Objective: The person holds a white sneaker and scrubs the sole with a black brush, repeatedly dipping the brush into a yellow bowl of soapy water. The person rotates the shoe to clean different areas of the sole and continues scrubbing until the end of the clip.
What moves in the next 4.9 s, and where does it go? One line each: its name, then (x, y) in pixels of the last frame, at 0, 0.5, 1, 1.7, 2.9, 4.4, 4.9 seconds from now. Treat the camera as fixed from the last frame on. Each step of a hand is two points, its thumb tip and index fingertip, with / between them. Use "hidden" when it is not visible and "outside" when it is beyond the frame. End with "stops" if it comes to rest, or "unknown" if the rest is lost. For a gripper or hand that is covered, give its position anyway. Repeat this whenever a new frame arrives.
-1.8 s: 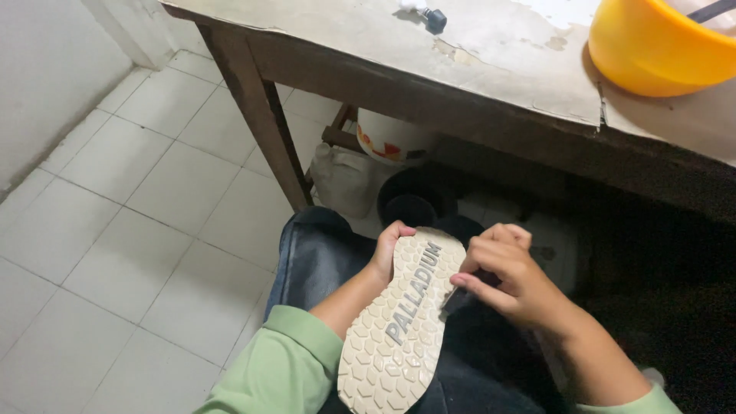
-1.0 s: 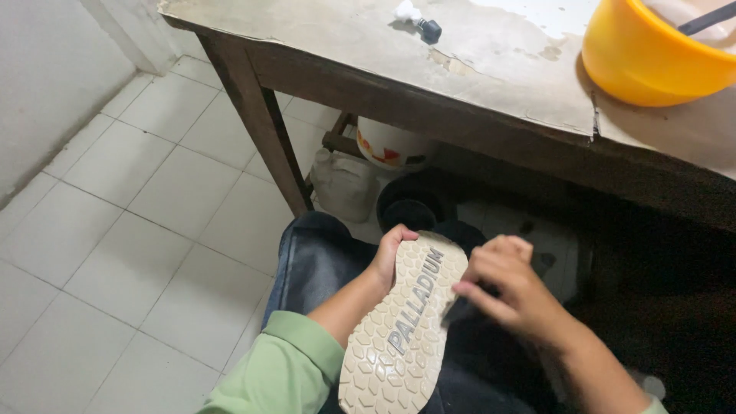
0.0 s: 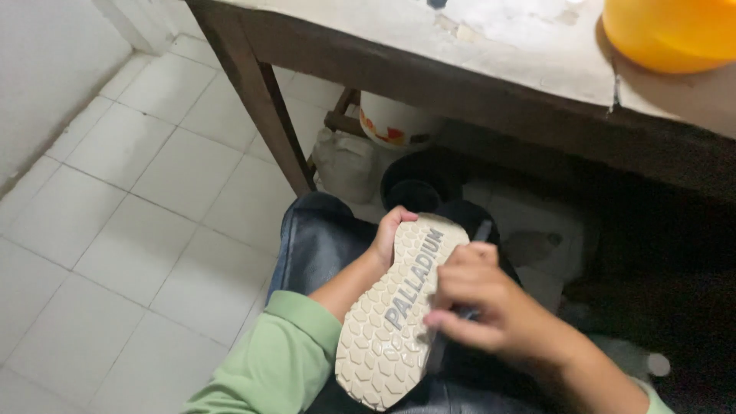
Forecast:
white sneaker with Palladium sole: (400, 308) (399, 311) (403, 311) (422, 323) (413, 287) (410, 294) (411, 297)
black scrubbing brush: (458, 305) (456, 292) (473, 266) (515, 251) (474, 278) (448, 303) (463, 269)
left hand: (418, 217)/(424, 226) (417, 219)/(425, 227) (416, 216)/(430, 230) (458, 270)/(482, 261) (417, 229)/(432, 215) (417, 239)/(422, 219) (423, 244)/(428, 222)
right hand: (425, 323)/(447, 323) (437, 283)/(454, 289) (454, 262)/(465, 269) (500, 240)/(506, 248) (423, 310)/(455, 323) (405, 324)/(433, 333) (443, 256)/(464, 272)

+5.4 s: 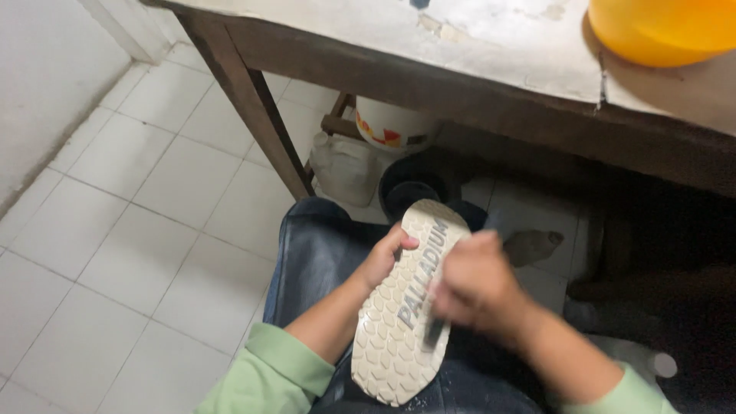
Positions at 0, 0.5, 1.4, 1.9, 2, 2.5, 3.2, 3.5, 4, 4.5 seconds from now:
black scrubbing brush: (451, 299) (455, 314) (480, 282) (466, 307) (490, 266) (463, 298) (471, 267) (469, 271) (460, 302) (493, 243)
left hand: (413, 240)/(427, 228) (414, 239)/(427, 230) (416, 241)/(432, 234) (422, 240)/(434, 227) (423, 243)/(436, 218) (416, 240)/(427, 228) (418, 241)/(424, 215) (419, 241)/(423, 213) (421, 238)/(433, 221) (426, 245)/(441, 211)
right hand: (430, 284)/(464, 295) (419, 330)/(457, 335) (457, 269)/(488, 284) (443, 303)/(474, 315) (475, 241)/(500, 261) (436, 303)/(462, 312) (453, 250)/(478, 268) (450, 254)/(476, 271) (429, 294)/(460, 310) (475, 220)/(502, 241)

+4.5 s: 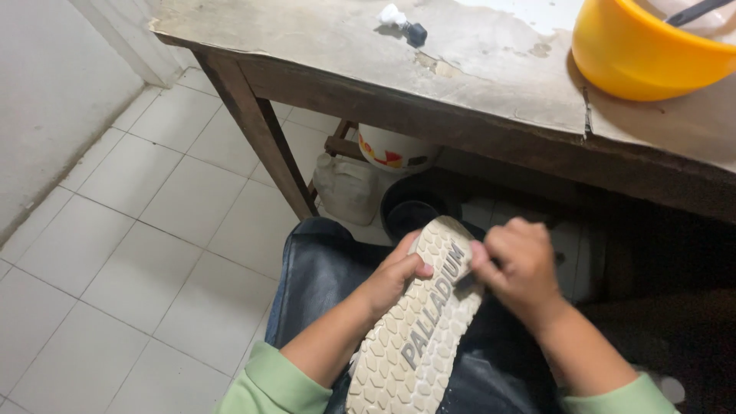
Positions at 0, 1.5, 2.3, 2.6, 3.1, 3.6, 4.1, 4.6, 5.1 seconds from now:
white sneaker with Palladium sole: (416, 324) (406, 331) (408, 328) (408, 326) (405, 322) (401, 321) (395, 318) (390, 317) (400, 335)
black scrubbing brush: (490, 267) (482, 285) (508, 262) (509, 273) (515, 269) (497, 299) (493, 301) (511, 292) (545, 267)
left hand: (425, 268)/(440, 234) (427, 282)/(450, 240) (424, 287)/(450, 245) (421, 283)/(443, 242) (414, 271)/(435, 237) (411, 266)/(434, 239) (403, 267)/(442, 261) (397, 270)/(442, 264) (415, 291)/(455, 256)
right hand: (472, 244)/(499, 265) (454, 270)/(479, 293) (485, 239)/(504, 263) (484, 252)/(508, 278) (492, 255)/(516, 278) (475, 286)/(489, 310) (465, 290)/(481, 316) (484, 274)/(499, 305) (519, 246)/(541, 277)

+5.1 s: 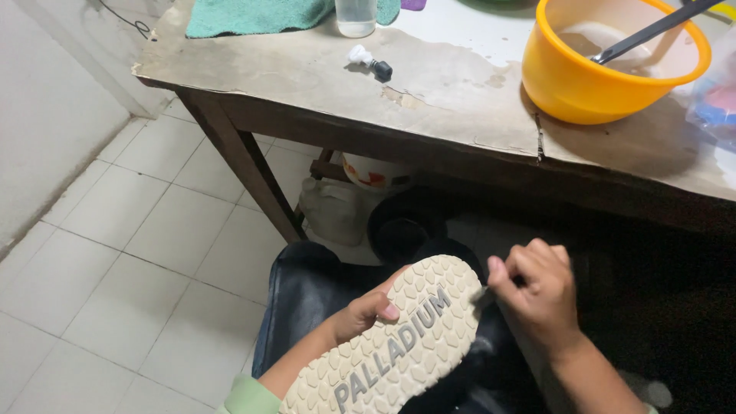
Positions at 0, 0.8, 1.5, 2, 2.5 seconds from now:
white sneaker with Palladium sole: (384, 356) (381, 354) (386, 343) (402, 346) (401, 299)
black scrubbing brush: (517, 282) (573, 274) (550, 275) (551, 272) (572, 234)
left hand: (397, 312)/(435, 275) (372, 334)/(428, 248) (366, 331)/(425, 251) (373, 328)/(435, 262) (382, 277)/(424, 202)
right hand: (492, 263)/(516, 291) (553, 245)/(571, 283) (528, 279)/(530, 279) (524, 266)/(532, 271) (584, 249)/(571, 219)

